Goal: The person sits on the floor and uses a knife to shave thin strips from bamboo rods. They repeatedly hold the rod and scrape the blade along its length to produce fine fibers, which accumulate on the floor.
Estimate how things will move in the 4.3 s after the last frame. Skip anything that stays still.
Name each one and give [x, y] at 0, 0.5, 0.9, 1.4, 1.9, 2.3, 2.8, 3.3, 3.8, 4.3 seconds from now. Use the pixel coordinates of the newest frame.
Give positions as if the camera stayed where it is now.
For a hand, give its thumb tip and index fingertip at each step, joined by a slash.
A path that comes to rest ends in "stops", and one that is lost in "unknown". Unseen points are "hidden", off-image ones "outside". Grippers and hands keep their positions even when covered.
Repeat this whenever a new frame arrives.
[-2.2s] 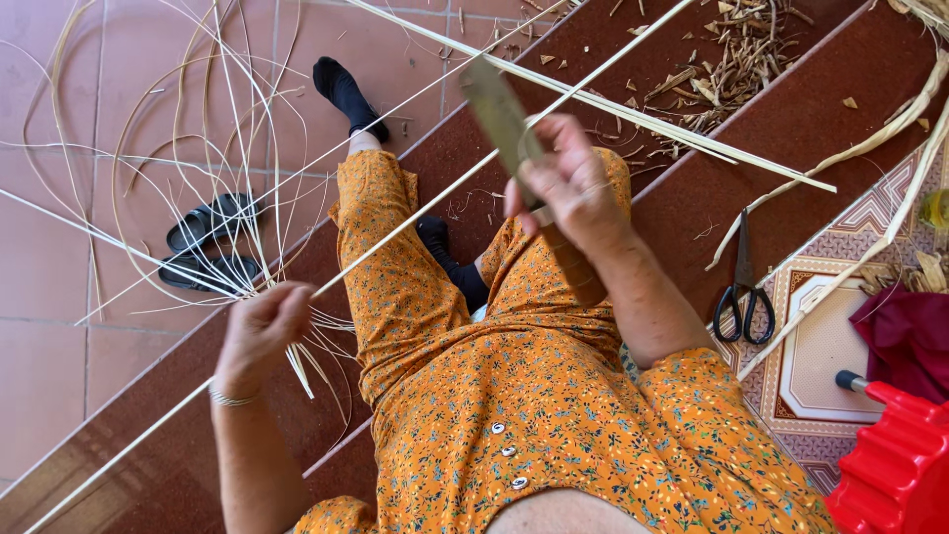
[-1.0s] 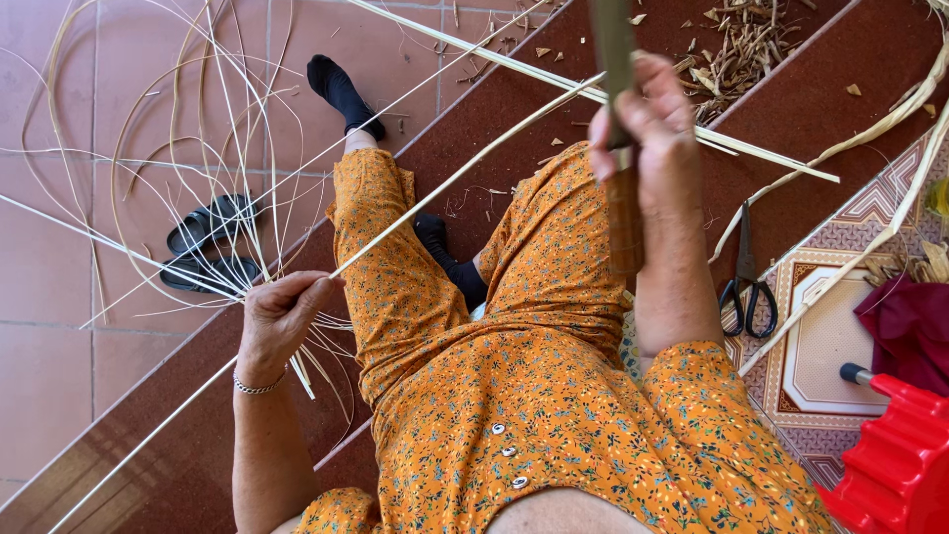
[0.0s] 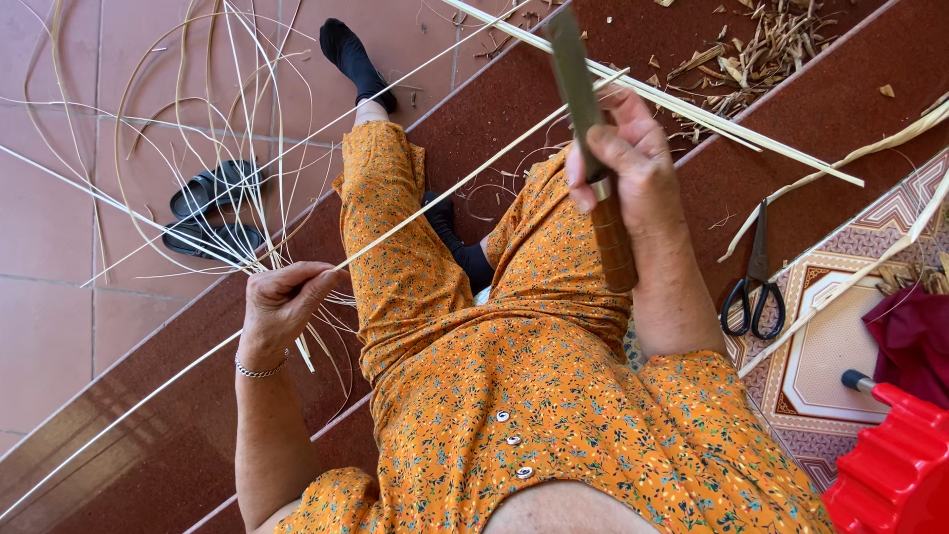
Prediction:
wooden-handled knife: [592, 151] [571, 157] [609, 143] [548, 206] [579, 205] [568, 240] [497, 259] [473, 271] [502, 233] [466, 263]
long thin bamboo strip: [267, 314] [272, 305] [249, 243] [89, 281] [87, 105] [283, 92] [511, 158] [470, 212] [440, 241] [438, 238]
left hand: [330, 277]/[332, 269] [352, 252]/[351, 248] [362, 223]/[366, 197] [203, 231]/[215, 215] [169, 122]/[196, 133] [290, 158]/[307, 139] [397, 262]/[410, 247] [386, 309]/[389, 293] [332, 347]/[335, 335] [392, 296]/[397, 283]
right hand: [594, 126]/[589, 99] [566, 135]/[549, 88] [620, 112]/[607, 73] [545, 168]/[516, 151] [578, 164]/[556, 145] [573, 224]/[548, 182] [490, 241]/[462, 201] [461, 252]/[452, 244] [493, 213]/[486, 199] [452, 244]/[447, 234]

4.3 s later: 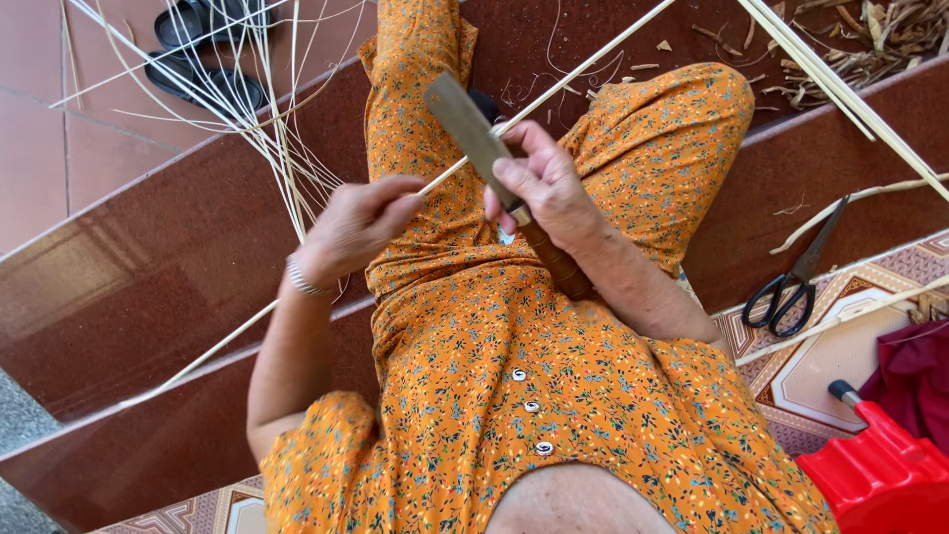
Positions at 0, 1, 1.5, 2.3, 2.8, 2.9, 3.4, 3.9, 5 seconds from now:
wooden-handled knife: [509, 187] [589, 140] [574, 142] [587, 140] [632, 121] [633, 120] [620, 131] [536, 179] [642, 143]
long thin bamboo strip: [482, 148] [457, 162] [478, 136] [444, 166] [406, 169] [423, 158] [454, 147] [426, 170] [418, 170]
left hand: [416, 205]/[423, 190] [317, 252]/[327, 240] [295, 239]/[307, 217] [390, 200]/[392, 192] [283, 225]/[291, 213] [268, 226]/[276, 215] [259, 219]/[261, 204] [493, 140]/[490, 140] [354, 187]/[357, 186]
right hand: [499, 162]/[494, 147] [591, 110]/[590, 85] [575, 113]/[576, 93] [589, 111]/[587, 87] [641, 87]/[642, 56] [640, 89]/[637, 55] [625, 99]/[626, 79] [534, 152]/[528, 135] [652, 114]/[650, 89]

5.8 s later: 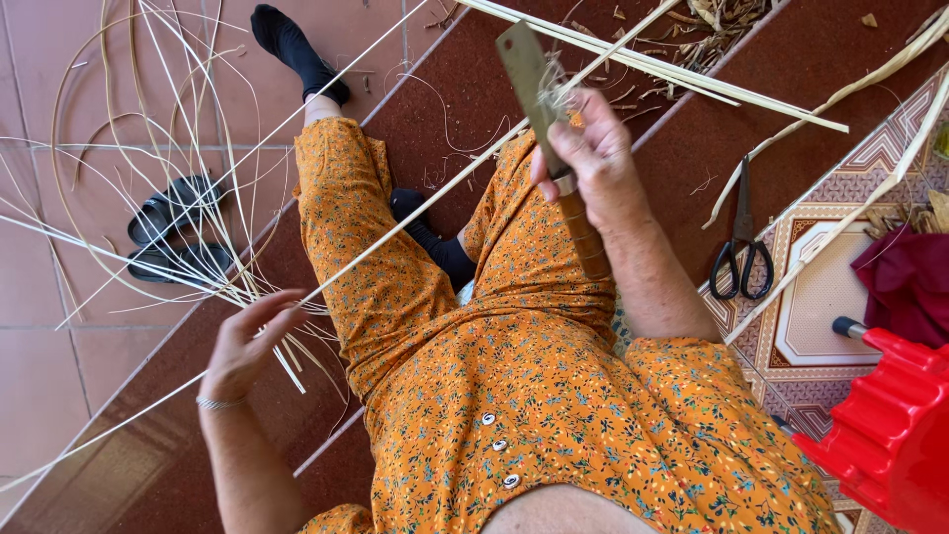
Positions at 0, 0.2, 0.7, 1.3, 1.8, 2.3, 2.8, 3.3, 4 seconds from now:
wooden-handled knife: [553, 153] [490, 199] [523, 186] [569, 147] [642, 124] [568, 160] [543, 187] [485, 233] [490, 226]
long thin bamboo strip: [334, 279] [323, 289] [320, 288] [275, 315] [250, 315] [265, 277] [255, 293] [192, 348] [187, 326]
left hand: [292, 317]/[295, 298] [381, 270]/[376, 248] [386, 247]/[387, 244] [338, 280]/[340, 271] [309, 266]/[311, 258] [326, 244]/[322, 237] [309, 270]/[307, 265] [406, 240]/[408, 223] [432, 225]/[429, 223]
right hand: [549, 123]/[547, 111] [482, 178]/[478, 165] [518, 164]/[512, 149] [569, 118]/[562, 106] [664, 58]/[636, 45] [577, 114]/[520, 104] [567, 154]/[524, 105] [495, 209]/[441, 183] [506, 207]/[452, 195]

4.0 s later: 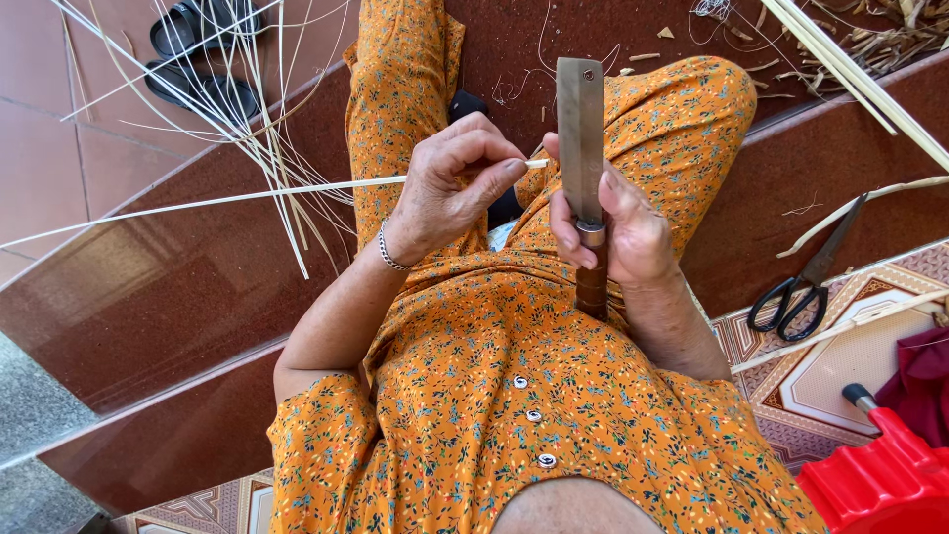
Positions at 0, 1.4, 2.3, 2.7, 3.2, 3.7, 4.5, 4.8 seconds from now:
wooden-handled knife: [586, 193] [575, 205] [572, 209] [571, 209] [571, 211] [568, 212] stops
long thin bamboo strip: [215, 200] [216, 188] [221, 186] [221, 182] [222, 182] [223, 179] [225, 184] [224, 189]
left hand: [520, 169]/[516, 164] [522, 178]/[516, 168] [524, 183]/[516, 175] [520, 183]/[511, 180] [520, 184]/[513, 180] [523, 189]/[514, 180] stops
right hand: [619, 179]/[551, 138] [612, 200]/[542, 165] [606, 211]/[539, 174] [607, 212]/[536, 174] [605, 214]/[539, 177] [603, 216]/[539, 181] [597, 207]/[550, 179] [595, 195]/[529, 173]

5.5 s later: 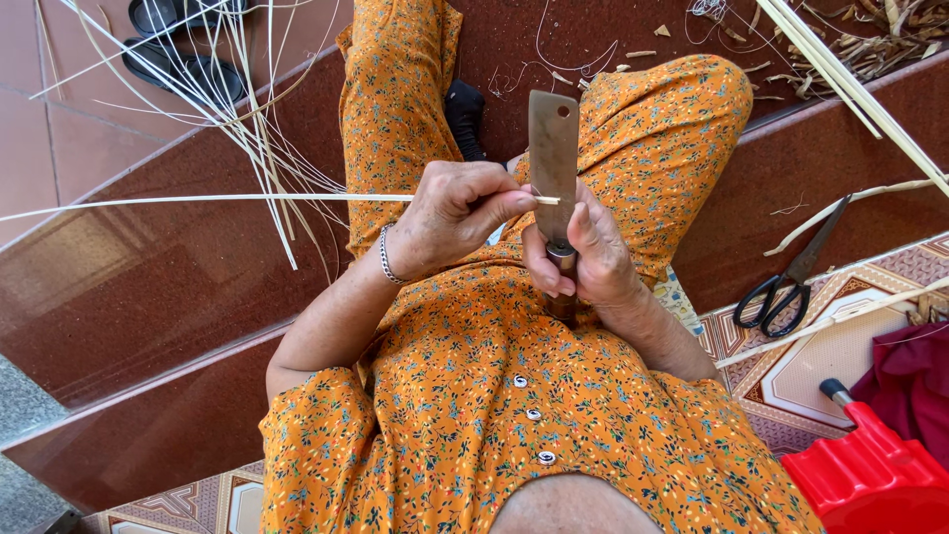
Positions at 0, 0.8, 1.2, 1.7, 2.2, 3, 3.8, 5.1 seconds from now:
wooden-handled knife: [556, 214] [558, 219] [584, 212] [549, 205] [574, 172] [705, 112] [549, 150] [596, 148]
long thin bamboo strip: [222, 197] [250, 211] [282, 186] [298, 192] [289, 170] [375, 104] [393, 131] [514, 122]
left hand: [531, 202]/[520, 196] [533, 206]/[520, 206] [501, 193]/[490, 194] [528, 197]/[516, 167] [606, 186]/[604, 148] outside [613, 10]/outside [563, 118]/[553, 75]
right hand: [587, 209]/[527, 190] [592, 215]/[520, 198] [622, 205]/[536, 180] [583, 193]/[523, 186] [588, 152]/[557, 200] [750, 76]/[697, 79] [571, 92]/[538, 156] [628, 120]/[574, 125]

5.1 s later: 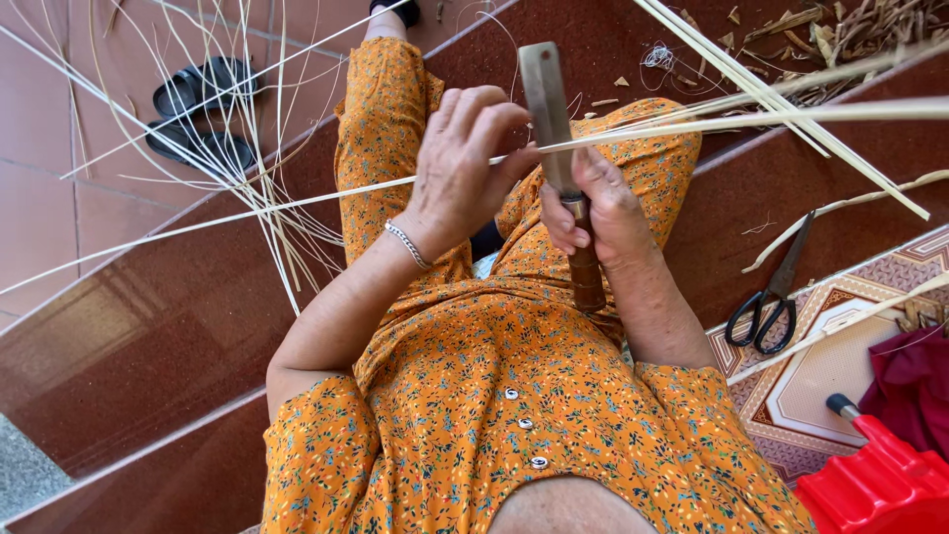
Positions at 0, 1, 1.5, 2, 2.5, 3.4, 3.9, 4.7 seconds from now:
wooden-handled knife: [565, 178] [691, 138] [646, 141] [529, 182] [570, 135] [554, 178] [538, 155] [523, 157]
long thin bamboo strip: [489, 160] [457, 121] [502, 124] [587, 115] [488, 121] [430, 102] [413, 107] [441, 71]
left hand: [532, 154]/[519, 119] outside/[34, 110] [201, 33]/[253, 8] [597, 100]/[572, 14] [475, 64]/[474, 65] [398, 94]/[409, 82] [422, 104]/[432, 96] [425, 55]/[433, 47]
right hand: [590, 152]/[544, 160] [730, 107]/[672, 110] [689, 126]/[615, 83] [530, 139]/[515, 155] [596, 94]/[532, 109] [585, 145]/[501, 139] [569, 128]/[500, 101] [550, 141]/[497, 112]

